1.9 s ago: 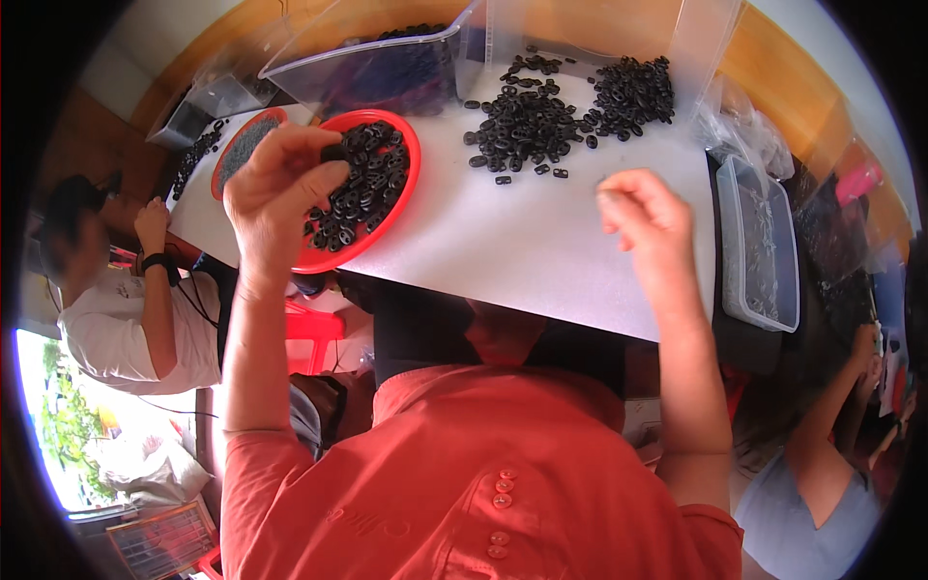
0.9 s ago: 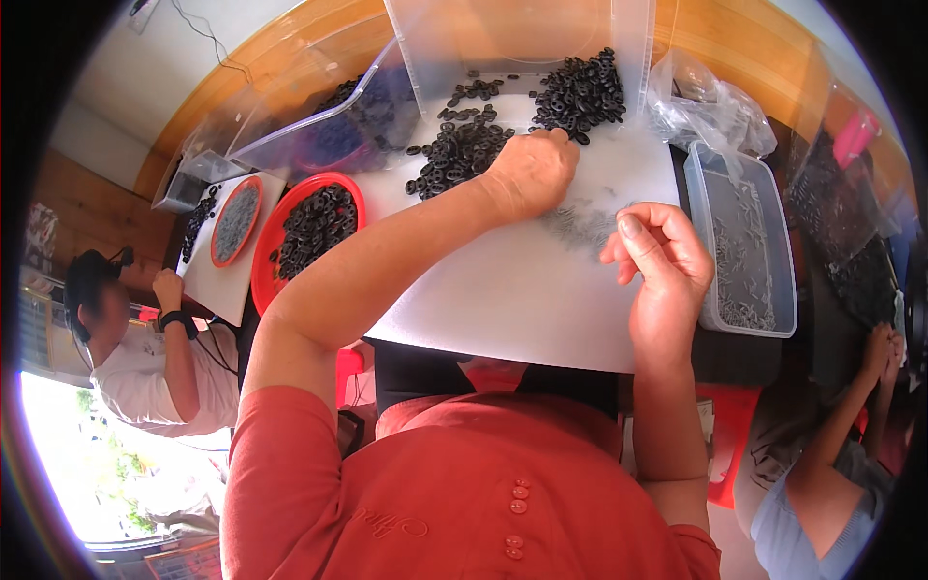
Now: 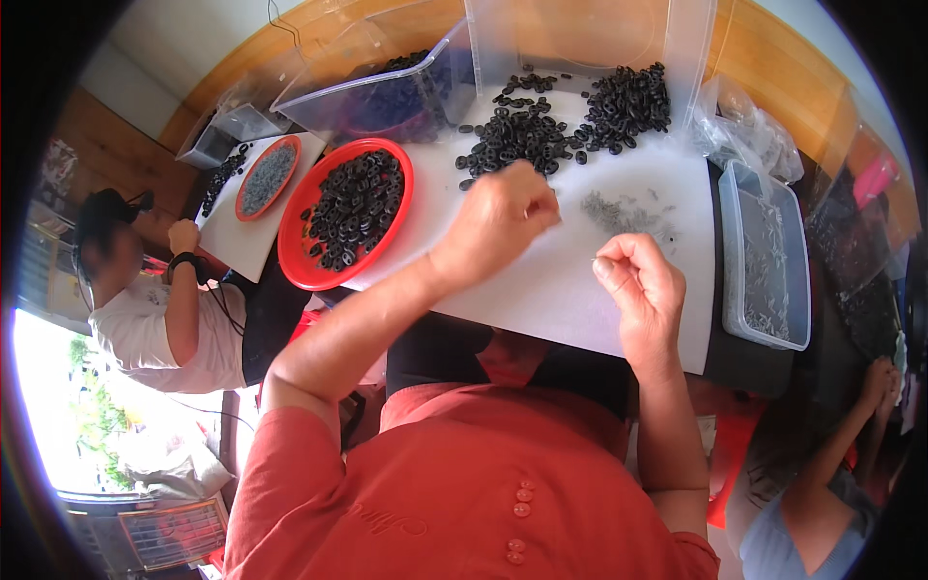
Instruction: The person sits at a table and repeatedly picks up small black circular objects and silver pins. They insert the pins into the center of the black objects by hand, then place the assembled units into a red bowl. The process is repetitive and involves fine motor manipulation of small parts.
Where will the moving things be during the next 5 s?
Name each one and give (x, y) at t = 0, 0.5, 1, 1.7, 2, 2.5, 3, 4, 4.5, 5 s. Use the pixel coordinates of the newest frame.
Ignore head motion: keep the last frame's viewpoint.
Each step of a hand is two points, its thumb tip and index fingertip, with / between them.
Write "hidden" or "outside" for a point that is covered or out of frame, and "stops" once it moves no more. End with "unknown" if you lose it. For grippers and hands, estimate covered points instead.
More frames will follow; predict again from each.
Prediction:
small silver pin: (596, 258) (602, 261) (530, 241) (518, 241) (520, 242) (523, 247) (524, 250) (523, 242) (521, 249) (521, 251)
left hand: (557, 220)/(552, 215) (550, 199)/(541, 192) (521, 243)/(525, 252) (506, 246)/(512, 252) (508, 247)/(514, 253) (512, 251)/(515, 258) stops
right hand: (601, 260)/(609, 262) (607, 265)/(613, 268) (539, 243)/(543, 245) (527, 240)/(527, 239) (529, 241)/(529, 241) (530, 247)/(532, 245) stops

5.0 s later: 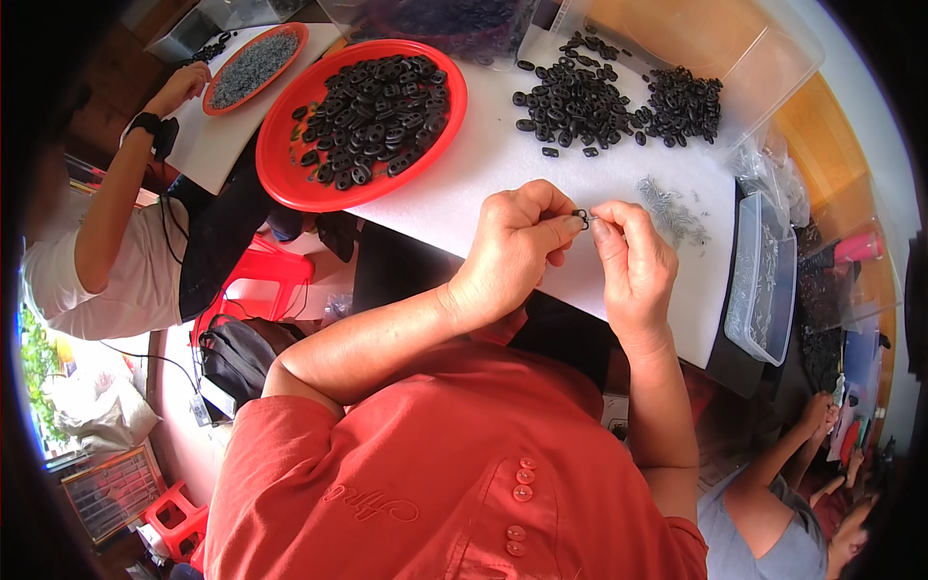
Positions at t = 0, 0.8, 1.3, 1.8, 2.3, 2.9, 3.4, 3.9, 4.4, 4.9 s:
small silver pin: (590, 217) (613, 227) (599, 239) (577, 231) (571, 225) (564, 218) (555, 204) (565, 189) (573, 192) hidden
small black plastic insert: (580, 219) (604, 225) (594, 237) (574, 225) (557, 212) (554, 213) (551, 207) (560, 192) (568, 193) (579, 203)
black oval plastic shell: hidden hidden hidden hidden (526, 126) (576, 192) (582, 199) (593, 191) (597, 190) (593, 203)
left hand: (575, 220)/(572, 227) (573, 211)/(576, 223) (589, 227)/(585, 237) (570, 224)/(564, 231) (555, 216)/(550, 221) (551, 215)/(549, 223) (547, 207)/(544, 215) (557, 194)/(554, 202) (565, 194)/(564, 202) (579, 217)/(578, 186)
right hand: (599, 218)/(604, 215) (619, 232)/(623, 228) (608, 241)/(614, 239) (593, 235)/(594, 231) (538, 128)/(543, 118) (620, 186)/(619, 177) (588, 202)/(587, 192) (596, 192)/(596, 180) (595, 192)/(601, 185) (602, 198)/(599, 190)

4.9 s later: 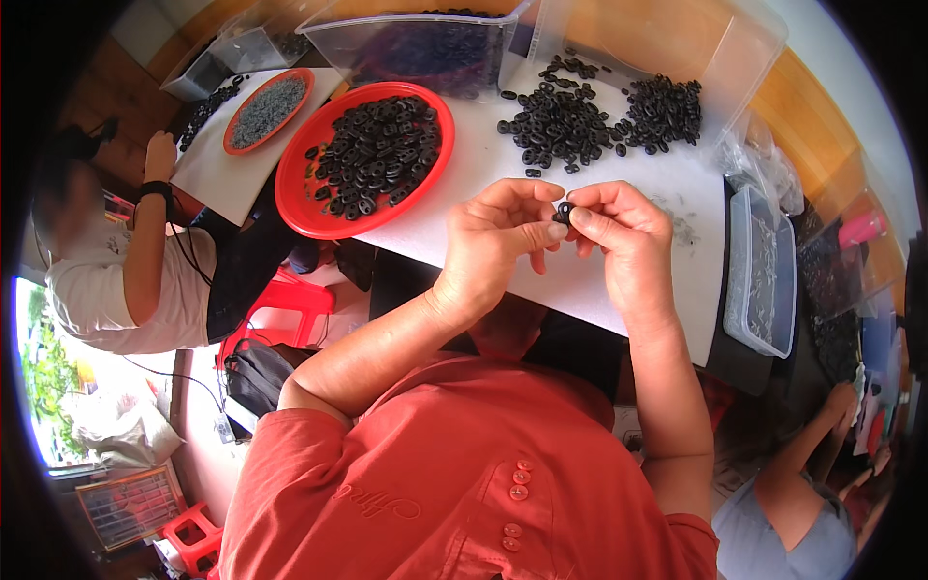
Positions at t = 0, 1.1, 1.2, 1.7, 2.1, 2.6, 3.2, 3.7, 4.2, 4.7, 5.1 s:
black oval plastic shell: (566, 213) (560, 230) (558, 233) (556, 244) (531, 232) hidden hidden hidden hidden hidden hidden
small silver pin: hidden hidden hidden hidden hidden hidden hidden hidden (592, 265) (605, 238) (605, 239)
left hand: (559, 228)/(556, 200) (562, 252)/(561, 212) (558, 258)/(560, 218) (559, 264)/(558, 232) (538, 248)/(534, 230) (489, 156)/(501, 136) (643, 192)/(642, 186) (654, 226)/(650, 222) (585, 260)/(584, 269) (525, 168)/(525, 160) (547, 213)/(544, 204)
right hand: (579, 209)/(576, 202) (575, 217)/(566, 230) (572, 222)/(564, 237) (568, 231)/(561, 253) (542, 225)/(532, 247) (661, 252)/(665, 255) (657, 274)/(659, 277) (668, 271)/(673, 263) (598, 270)/(603, 263) (608, 245)/(613, 239) (610, 247)/(615, 242)

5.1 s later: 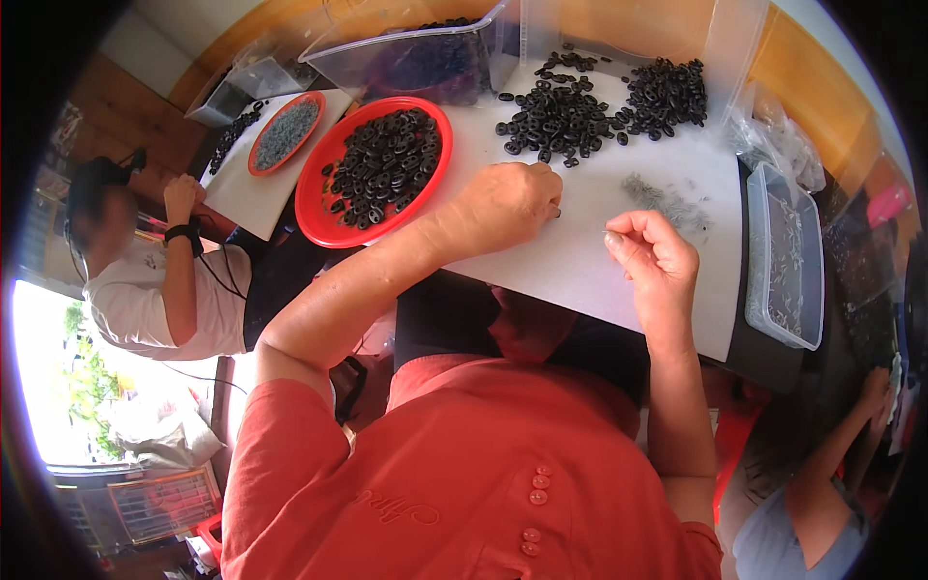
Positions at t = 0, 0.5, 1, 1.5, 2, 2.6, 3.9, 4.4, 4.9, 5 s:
small silver pin: (606, 231) (595, 217) (581, 229) (572, 219) (566, 213) (557, 213) (563, 220) (568, 221) (570, 223) (563, 217)
small black plastic insert: (557, 213) (573, 227) (579, 237) (567, 220) (554, 213) stops
black oval plastic shell: hidden hidden hidden hidden hidden hidden hidden hidden (560, 135) (568, 152)
left hand: (549, 209)/(546, 201) (562, 231)/(562, 219) (572, 233)/(570, 238) (566, 226)/(563, 227) (548, 212)/(550, 213) (548, 217)/(550, 216) (550, 223)/(550, 222) (552, 228)/(550, 227) (551, 227)/(549, 227) (547, 222)/(544, 223)
right hand: (612, 238)/(617, 233) (604, 223)/(609, 218) (589, 230)/(595, 224) (580, 223)/(586, 213) (574, 217)/(576, 212) (565, 212)/(569, 212) (570, 220)/(575, 219) (534, 139)/(517, 141) (560, 138)/(556, 134) (570, 154)/(566, 150)

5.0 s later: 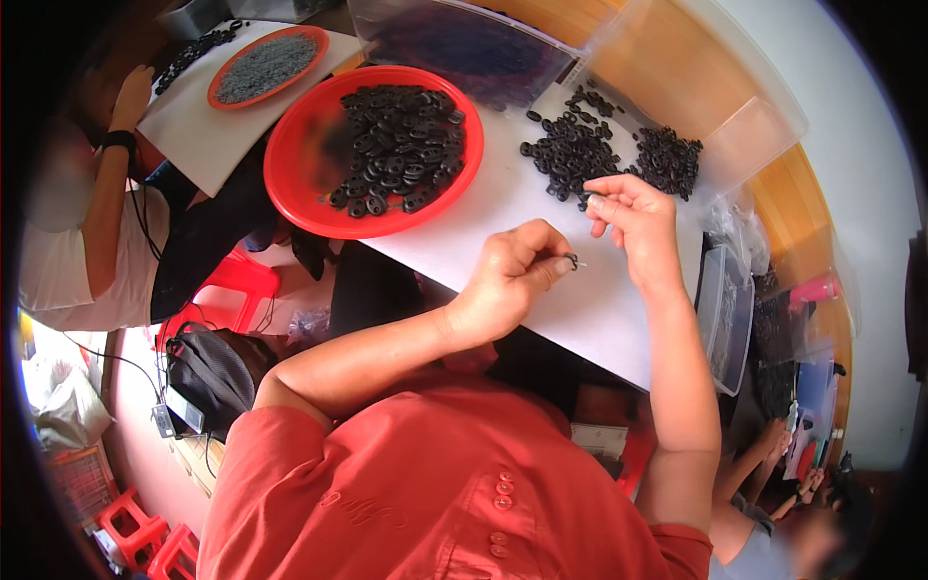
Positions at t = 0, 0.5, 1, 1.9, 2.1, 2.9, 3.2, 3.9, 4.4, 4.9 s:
small silver pin: (583, 264) (570, 241) (568, 243) (568, 242) (566, 240) (561, 238) (563, 237) (566, 237) hidden hidden
small black plastic insert: (571, 262) (562, 240) (562, 244) (562, 241) (561, 239) (556, 238) (558, 241) (560, 238) (562, 240) hidden
black oval plastic shell: (587, 197) (596, 218) (596, 218) (592, 240) (592, 242) (577, 243) (569, 247) (587, 236) (571, 240) (577, 254)
left hand: (565, 263)/(562, 264) (558, 245)/(556, 245) (559, 246)/(556, 248) (562, 245)/(556, 248) (558, 240)/(554, 245) (552, 240)/(550, 240) (556, 241)/(551, 246) (558, 240)/(554, 241) (559, 241)/(553, 243) (572, 267)/(574, 237)
right hand: (591, 201)/(586, 194) (620, 242)/(617, 235) (611, 210)/(614, 208) (599, 242)/(599, 237) (596, 243)/(597, 234) (582, 241)/(578, 240) (575, 242)/(573, 250) (592, 238)/(592, 221) (577, 242)/(579, 229) (592, 250)/(589, 239)

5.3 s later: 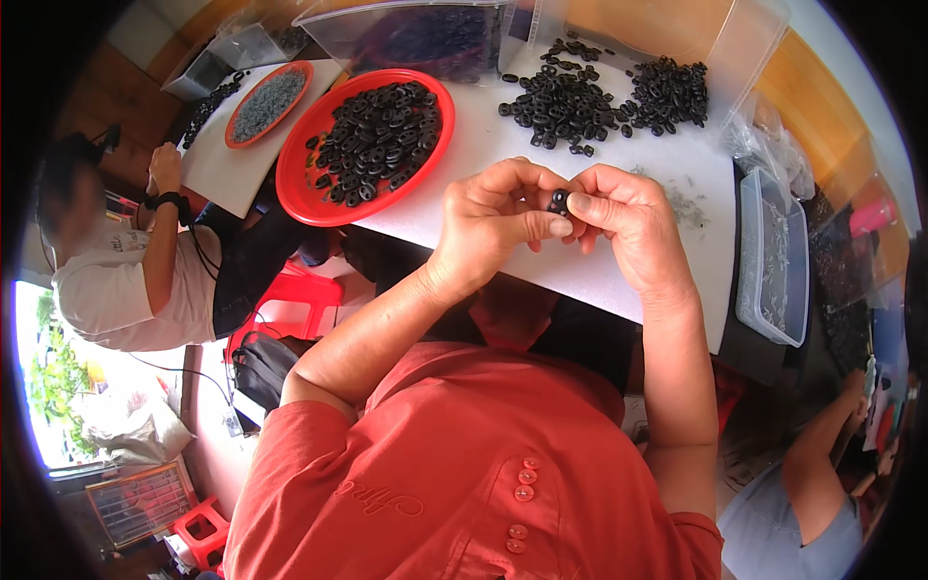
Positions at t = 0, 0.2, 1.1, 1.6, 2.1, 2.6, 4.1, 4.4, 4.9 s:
black oval plastic shell: (560, 202) (560, 208) (389, 102) hidden hidden hidden hidden hidden hidden
small silver pin: hidden hidden hidden hidden hidden (643, 219) (643, 227) (633, 218) (586, 204)
left hand: (563, 222)/(558, 186) (565, 229)/(559, 194) (406, 122)/(407, 94) (619, 167)/(624, 161) (613, 172)/(616, 167) (635, 211)/(633, 227) (579, 209)/(578, 200) (588, 212)/(586, 207) (570, 192)/(571, 199)
right hand: (576, 193)/(568, 206) (574, 198)/(566, 213) (671, 187)/(662, 192) (706, 206)/(696, 210) (710, 211)/(700, 213) (650, 228)/(658, 218) (647, 229)/(649, 225) (637, 224)/(641, 219) (596, 201)/(593, 200)

